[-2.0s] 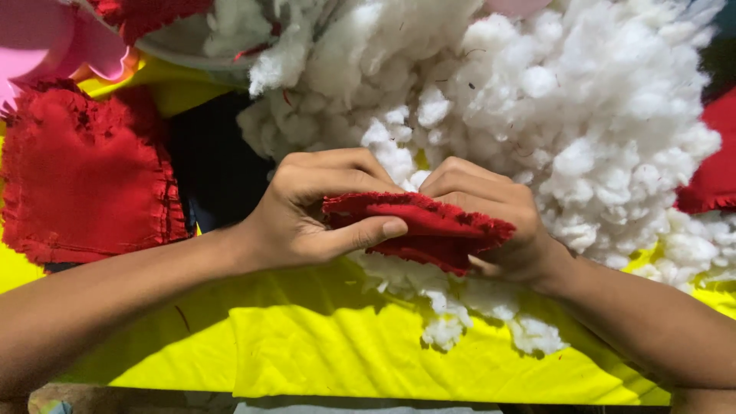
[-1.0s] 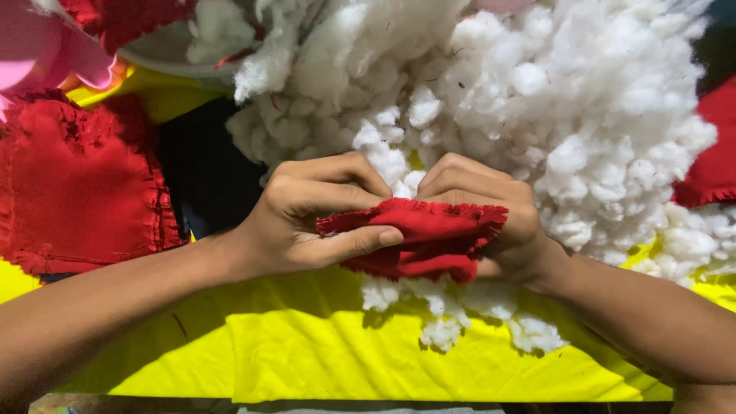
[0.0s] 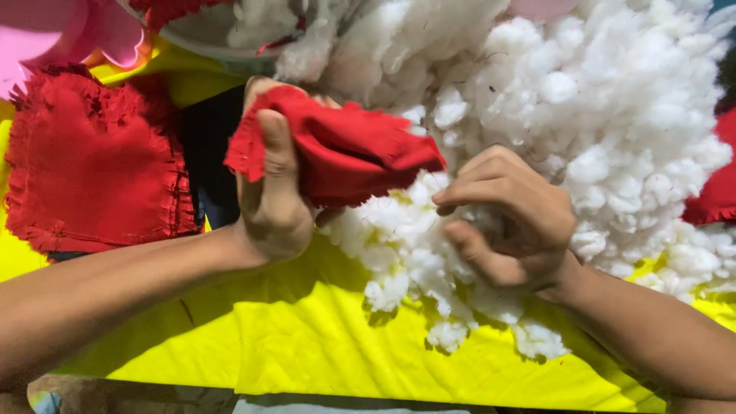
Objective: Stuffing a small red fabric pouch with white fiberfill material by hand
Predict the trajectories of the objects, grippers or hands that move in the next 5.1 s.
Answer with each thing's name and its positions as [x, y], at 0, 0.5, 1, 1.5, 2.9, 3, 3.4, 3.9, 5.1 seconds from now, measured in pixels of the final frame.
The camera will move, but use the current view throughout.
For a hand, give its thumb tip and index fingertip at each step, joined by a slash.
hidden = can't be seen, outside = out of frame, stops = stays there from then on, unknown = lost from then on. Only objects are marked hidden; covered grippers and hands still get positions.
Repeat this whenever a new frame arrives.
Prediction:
small red fabric pouch: [339, 149] [356, 134] [357, 131] [356, 131] [359, 136] [363, 137] [363, 146] [368, 158] [386, 183]
tuft of white fiberfill: hidden hidden hidden hidden [422, 185] [422, 187] [480, 157] [432, 193] [481, 187]
left hand: [272, 129]/[293, 102] [377, 202]/[389, 154] [378, 203]/[382, 196] [368, 201]/[360, 199] [409, 229]/[400, 171] [402, 216]/[396, 162] [390, 185]/[395, 164] [408, 206]/[329, 127] [384, 207]/[388, 175]
right hand: [444, 232]/[439, 200] [410, 208]/[422, 194] [404, 276]/[402, 229] [419, 297]/[423, 248] [439, 209]/[440, 195] [429, 226]/[439, 196] [493, 167]/[498, 165] [445, 208]/[445, 198] [483, 195]/[485, 177]

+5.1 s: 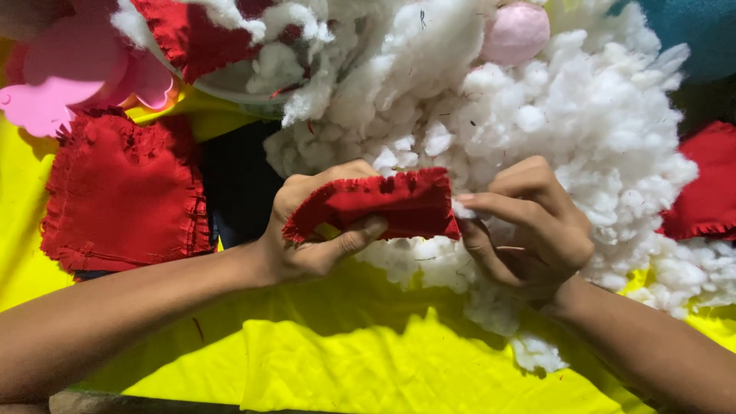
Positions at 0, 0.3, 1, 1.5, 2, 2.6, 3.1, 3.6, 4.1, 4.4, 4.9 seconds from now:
small red fabric pouch: [379, 205] [376, 200] [381, 218] [406, 237] [402, 217] [423, 236] [433, 245] [434, 257] [432, 238] [406, 189] [384, 161]
left hand: [377, 225]/[381, 198] [368, 217]/[374, 185] [368, 246]/[388, 209] [399, 260]/[419, 215] [401, 246]/[398, 201] [409, 263]/[408, 234] [414, 261]/[386, 252] [415, 269]/[382, 254] [404, 242]/[394, 240] [362, 179]/[368, 181] [330, 162]/[344, 147]
right hand: [466, 214]/[466, 198] [478, 216]/[467, 194] [451, 245]/[451, 232] [460, 249]/[467, 204] [461, 249]/[458, 221] [459, 261]/[454, 231] [459, 244]/[476, 240] [466, 270]/[479, 251] [459, 236]/[486, 217] [459, 222]/[489, 190] [489, 240]/[466, 208]

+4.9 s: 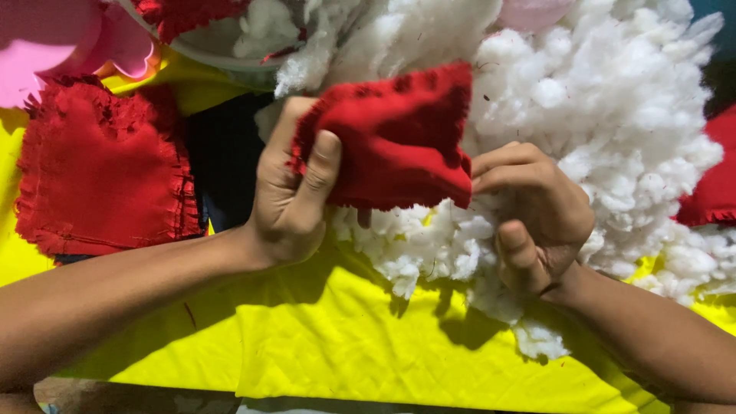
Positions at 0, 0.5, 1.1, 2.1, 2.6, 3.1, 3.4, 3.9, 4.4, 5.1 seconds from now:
small red fabric pouch: [391, 140] [371, 111] [396, 117] [386, 124] [385, 136] [378, 146] [378, 153] [407, 195] [408, 166] [390, 151]
tuft of white fiberfill: hidden hidden [418, 217] [464, 206] [495, 158] [481, 200] hidden hidden hidden [476, 194]
left hand: [332, 140]/[347, 124] [322, 139]/[319, 111] [420, 233]/[372, 170] [398, 200]/[349, 147] [404, 213]/[343, 143] [395, 208]/[333, 154] [391, 210]/[341, 161] [399, 246]/[375, 153] [396, 221]/[382, 180] [387, 212]/[363, 165]
right hand: [505, 229]/[477, 193] [437, 221]/[449, 209] [434, 228]/[435, 212] [454, 224]/[463, 193] [490, 194]/[510, 176] [493, 199]/[501, 198] [461, 210]/[462, 198] [459, 229]/[484, 189] [465, 227]/[495, 181] [473, 205]/[488, 194]

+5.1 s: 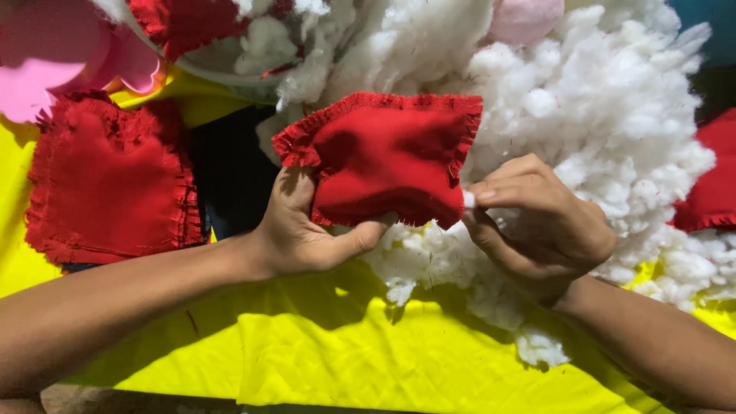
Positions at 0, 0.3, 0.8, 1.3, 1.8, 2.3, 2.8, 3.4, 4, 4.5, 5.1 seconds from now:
small red fabric pouch: [385, 159] [398, 183] [427, 222] [426, 236] [427, 234] [416, 223] [367, 143] [366, 145] [369, 152] [414, 241] [394, 204]
tuft of white fiberfill: hidden hidden hidden hidden hidden hidden hidden [456, 212] [478, 189] [500, 233] [473, 220]
left hand: [383, 218]/[359, 172] [389, 235]/[370, 214] [406, 265]/[406, 234] [404, 259]/[415, 225] [401, 246]/[410, 225] [381, 236]/[401, 203] [333, 158]/[341, 141] [331, 163]/[338, 149] [329, 162]/[342, 162] [386, 224]/[411, 217] [362, 185]/[373, 187]
right hand: [465, 210]/[480, 199] [462, 232]/[468, 214] [473, 244]/[517, 186] [462, 259]/[441, 226] [449, 248]/[460, 239] [446, 243]/[449, 227] [418, 264]/[436, 207] [423, 200]/[430, 180] [471, 188]/[485, 177] [464, 236]/[479, 221] [463, 225]/[465, 202]

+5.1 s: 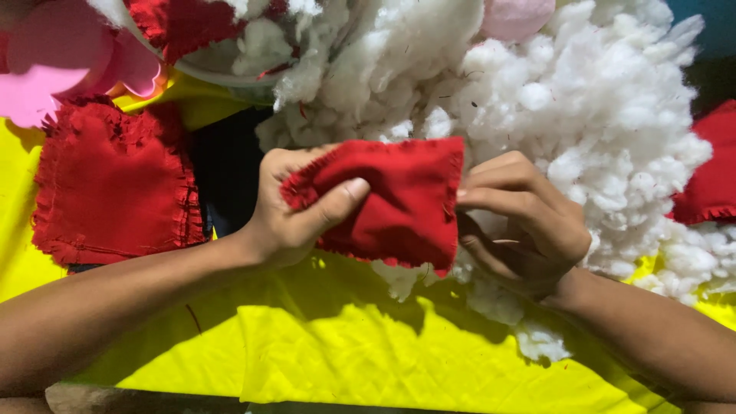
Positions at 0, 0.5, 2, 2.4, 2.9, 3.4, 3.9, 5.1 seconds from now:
small red fabric pouch: [391, 201] [410, 253] [401, 210] [385, 183] [387, 186] [387, 186] [385, 194] [398, 206]
tuft of white fiberfill: [470, 216] [449, 206] [488, 228] [461, 222] hidden hidden hidden hidden
left hand: [359, 183]/[371, 185] [388, 232]/[425, 218] [399, 241]/[410, 188] [390, 216]/[382, 173] [398, 220]/[392, 168] [401, 223]/[394, 170] [402, 233]/[401, 181] [395, 210]/[382, 220]
right hand: [460, 221]/[461, 197] [475, 235]/[475, 204] [452, 238]/[472, 213] [458, 235]/[469, 223] [437, 242]/[450, 214] [425, 243]/[437, 216] [424, 246]/[434, 221] [435, 251]/[426, 231]

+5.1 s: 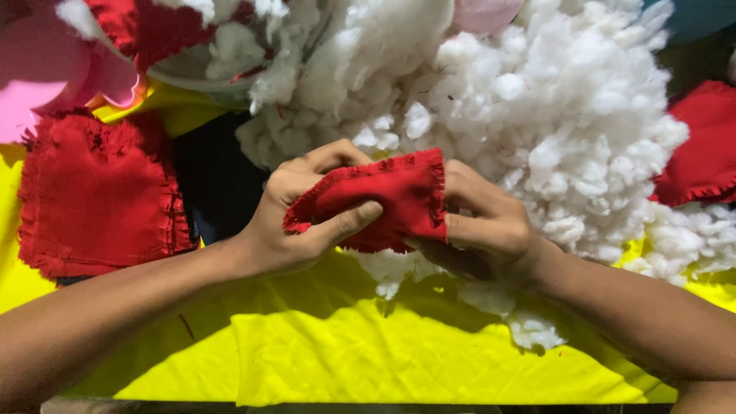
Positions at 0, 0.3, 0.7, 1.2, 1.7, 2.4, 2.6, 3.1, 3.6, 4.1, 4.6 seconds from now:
small red fabric pouch: [379, 201] [376, 201] [396, 206] [410, 202] [411, 215] [401, 208] [402, 201] [343, 131] [357, 136] [365, 148] [362, 193]
left hand: [376, 205]/[365, 216] [358, 190]/[364, 200] [389, 238]/[389, 168] [371, 201]/[364, 216] [382, 224]/[356, 233] [383, 218]/[360, 224] [388, 235]/[390, 194] [328, 160]/[299, 126] [365, 209]/[309, 127] [370, 209]/[324, 129] [368, 219]/[336, 163]
right hand: [418, 244]/[409, 225] [417, 240]/[414, 218] [416, 249]/[416, 221] [444, 221]/[458, 223] [422, 249]/[436, 230] [413, 237]/[438, 227] [422, 234]/[448, 225] [389, 242]/[405, 182] [385, 240]/[412, 205] [440, 239]/[439, 208] [450, 193]/[483, 184]

